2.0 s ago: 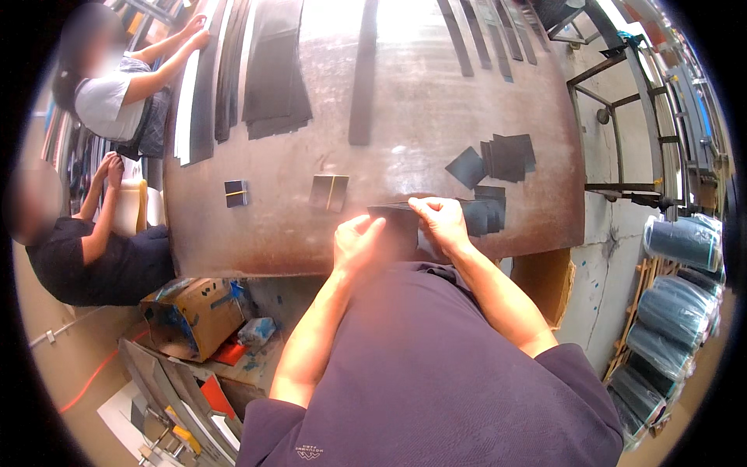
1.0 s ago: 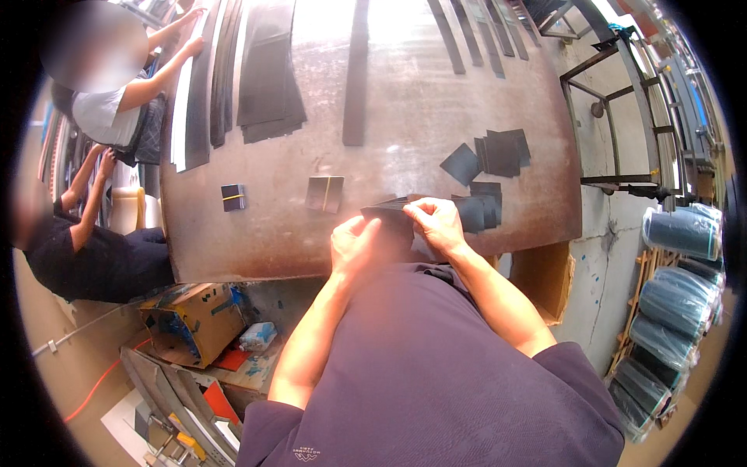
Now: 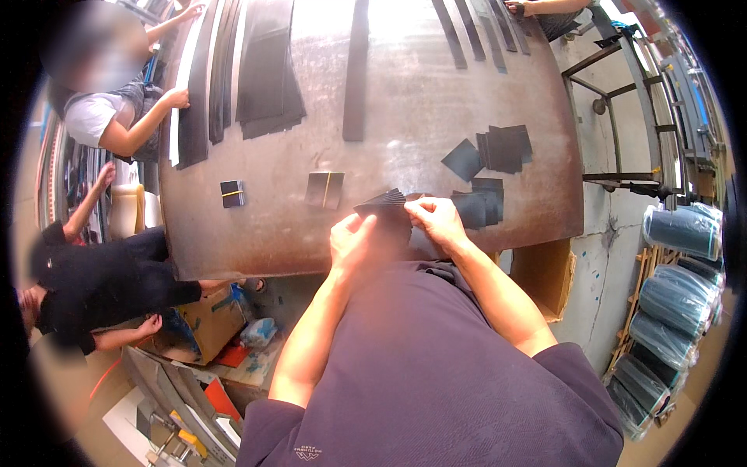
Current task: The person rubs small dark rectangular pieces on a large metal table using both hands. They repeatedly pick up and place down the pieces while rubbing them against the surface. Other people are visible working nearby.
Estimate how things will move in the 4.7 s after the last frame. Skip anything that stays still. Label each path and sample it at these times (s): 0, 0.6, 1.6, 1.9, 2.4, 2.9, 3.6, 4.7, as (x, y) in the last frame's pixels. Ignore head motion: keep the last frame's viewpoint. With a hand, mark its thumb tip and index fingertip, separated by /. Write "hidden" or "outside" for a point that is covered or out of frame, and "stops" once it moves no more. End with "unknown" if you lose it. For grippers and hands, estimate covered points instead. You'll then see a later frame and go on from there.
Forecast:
dark square sheet: hidden hidden (430, 214) (407, 191) (405, 215) (405, 220) (407, 218) hidden
left hand: (376, 215)/(371, 231) (373, 218)/(363, 214) (387, 226)/(389, 215) (387, 228)/(389, 215) (387, 228)/(388, 215) stops
right hand: (406, 208)/(409, 212) (399, 211)/(403, 206) (429, 211)/(430, 207) (404, 188)/(402, 188) (405, 220)/(407, 220) (403, 223)/(406, 224) (408, 239)/(403, 232) (462, 214)/(461, 213)

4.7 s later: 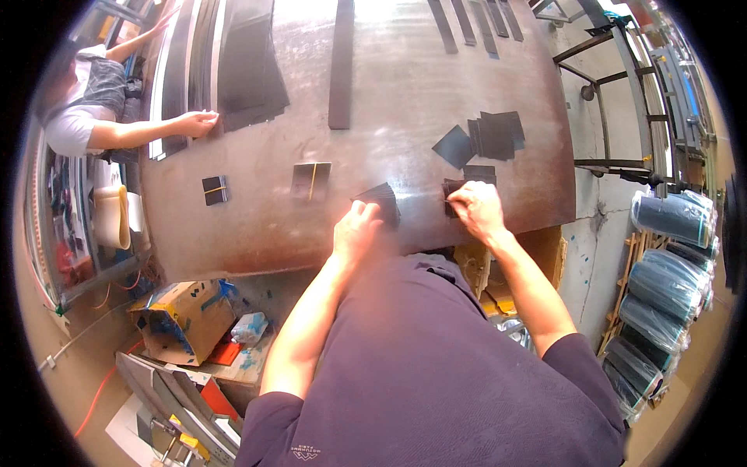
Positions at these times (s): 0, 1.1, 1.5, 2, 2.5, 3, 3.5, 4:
crumpled clear backing film: hidden hidden hidden (336, 225) hidden hidden hidden (346, 236)
dark square sheet: (455, 197) (397, 225) (393, 212) (412, 212) hidden hidden hidden hidden
dark square sheet: hidden hidden hidden hidden (434, 198) (393, 218) (392, 211) (417, 208)
left hand: (378, 223)/(376, 211) (378, 223)/(377, 207) (376, 219)/(375, 214) (328, 207)/(326, 214) (382, 225)/(383, 218) (381, 223)/(375, 214) (375, 219)/(374, 219) (352, 224)/(344, 229)
right hand: (454, 203)/(453, 201) (397, 236)/(401, 236) (402, 230)/(398, 222) (429, 221)/(426, 215) (434, 203)/(435, 201) (399, 225)/(406, 228) (403, 229)/(400, 223) (441, 213)/(437, 211)

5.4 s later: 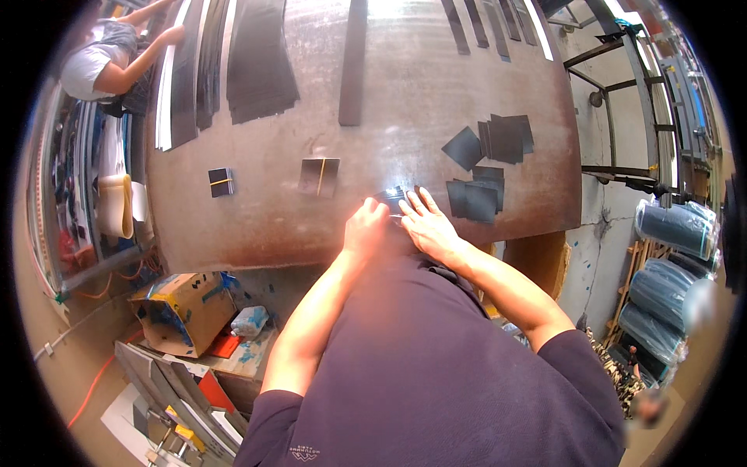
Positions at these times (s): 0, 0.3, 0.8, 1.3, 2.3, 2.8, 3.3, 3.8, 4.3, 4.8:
crumpled clear backing film: hidden (357, 232) hidden hidden hidden (341, 242) hidden hidden hidden hidden
dark square sheet: hidden hidden (480, 195) (410, 198) (401, 211) (420, 205) hidden hidden hidden hidden
dark square sheet: hidden hidden hidden hidden hidden hidden (458, 194) (416, 206) (409, 209) (406, 209)
left hand: (387, 220)/(382, 215) (348, 217)/(347, 220) (382, 220)/(383, 206) (388, 224)/(390, 214) (385, 221)/(386, 215) (338, 218)/(339, 219) (391, 220)/(390, 209) (392, 219)/(390, 207) (391, 222)/(394, 211) (377, 222)/(374, 219)
right hand: (409, 227)/(406, 218) (413, 226)/(408, 216) (486, 200)/(483, 195) (407, 198)/(410, 198) (412, 230)/(408, 223) (425, 225)/(424, 220) (454, 205)/(454, 201) (410, 209)/(416, 211) (414, 226)/(415, 222) (413, 231)/(412, 225)

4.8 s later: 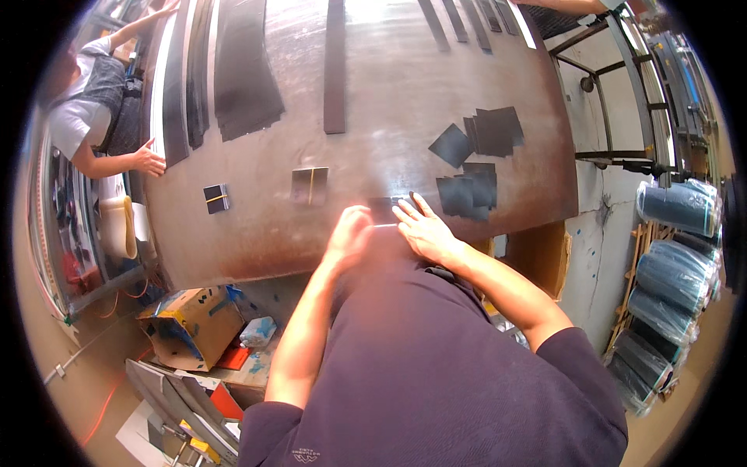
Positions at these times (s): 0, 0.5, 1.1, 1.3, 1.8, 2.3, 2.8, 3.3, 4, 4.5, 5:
dark square sheet: (398, 211) (442, 191) hidden hidden hidden hidden hidden hidden hidden hidden hidden
dark square sheet: hidden hidden (413, 192) (404, 200) (401, 207) (412, 203) hidden hidden hidden hidden hidden
dark square sheet: hidden hidden hidden hidden hidden hidden (474, 198) (406, 190) (408, 192) (404, 207) (402, 209)
left hand: (369, 227)/(367, 225) (362, 222)/(353, 225) (384, 218)/(384, 205) (384, 219)/(382, 206) (386, 215)/(382, 211) (309, 218)/(313, 223) (386, 211)/(381, 199) (385, 218)/(385, 206) (385, 217)/(379, 189) (386, 216)/(385, 208) (384, 210)/(381, 207)
right hand: (407, 233)/(406, 227) (463, 203)/(458, 198) (407, 191)/(408, 190) (399, 201)/(404, 201) (408, 223)/(408, 218) (409, 222)/(409, 218) (479, 203)/(476, 200) (399, 191)/(404, 192) (403, 193)/(406, 194) (405, 220)/(406, 218) (407, 223)/(406, 217)

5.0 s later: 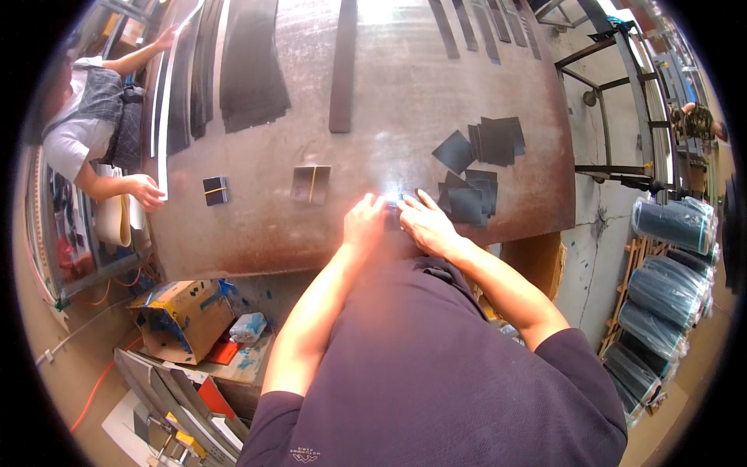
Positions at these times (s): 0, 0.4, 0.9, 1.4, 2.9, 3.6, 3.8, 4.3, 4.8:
larger bundle of dark squares with yellow band: (310, 184) (310, 184) (310, 184) (310, 184) (310, 184) (310, 184) (310, 184) (310, 184) (361, 202)
crumpled clear backing film: hidden (351, 233) (360, 243) (359, 256) hidden hidden hidden hidden hidden
dark square sheet: (403, 211) (398, 211) (467, 202) hidden hidden hidden hidden hidden hidden
left hand: (384, 212)/(382, 209) (352, 217)/(350, 218) (353, 222)/(358, 226) (360, 227)/(358, 227) (227, 316)/(223, 317) (206, 306)/(206, 305) (238, 284)/(236, 279) (328, 198)/(288, 170) (373, 221)/(331, 184)
right hand: (406, 225)/(406, 220) (407, 227)/(405, 222) (480, 209)/(477, 207) (456, 240)/(456, 235) (334, 285)/(336, 281) (296, 295)/(304, 291) (309, 296)/(316, 290) (395, 245)/(395, 238) (381, 203)/(377, 194)

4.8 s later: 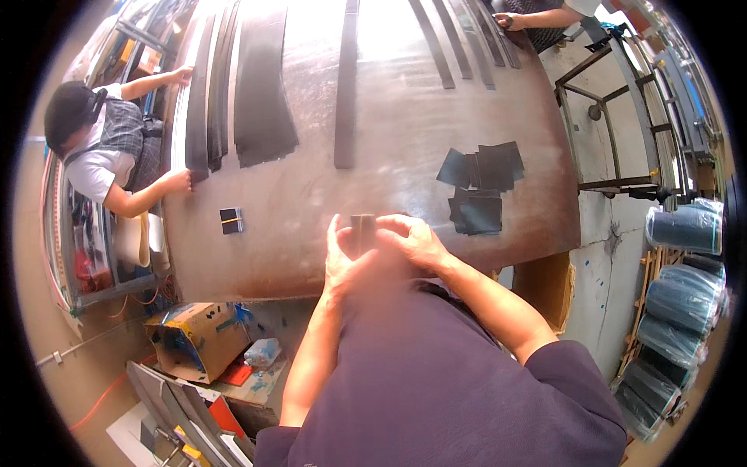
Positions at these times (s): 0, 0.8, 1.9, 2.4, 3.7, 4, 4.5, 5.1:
larger bundle of dark squares with yellow band: (363, 233) (368, 244) (374, 239) (333, 219) stops
thin stack of dark square sheets: hidden hidden hidden (409, 227) (385, 246) stops
left hand: (375, 252)/(336, 217) (381, 254)/(373, 228) (387, 247)/(356, 219) (344, 227)/(318, 199) (373, 237)/(377, 230) (375, 242)/(377, 235) (377, 248)/(378, 241) (373, 250)/(374, 241)
right hand: (380, 235)/(378, 226) (386, 242)/(384, 241) (394, 242)/(400, 245) (428, 224)/(427, 228) (399, 224)/(401, 227) (402, 230)/(401, 231) (400, 234)/(401, 236) (405, 244)/(404, 245)

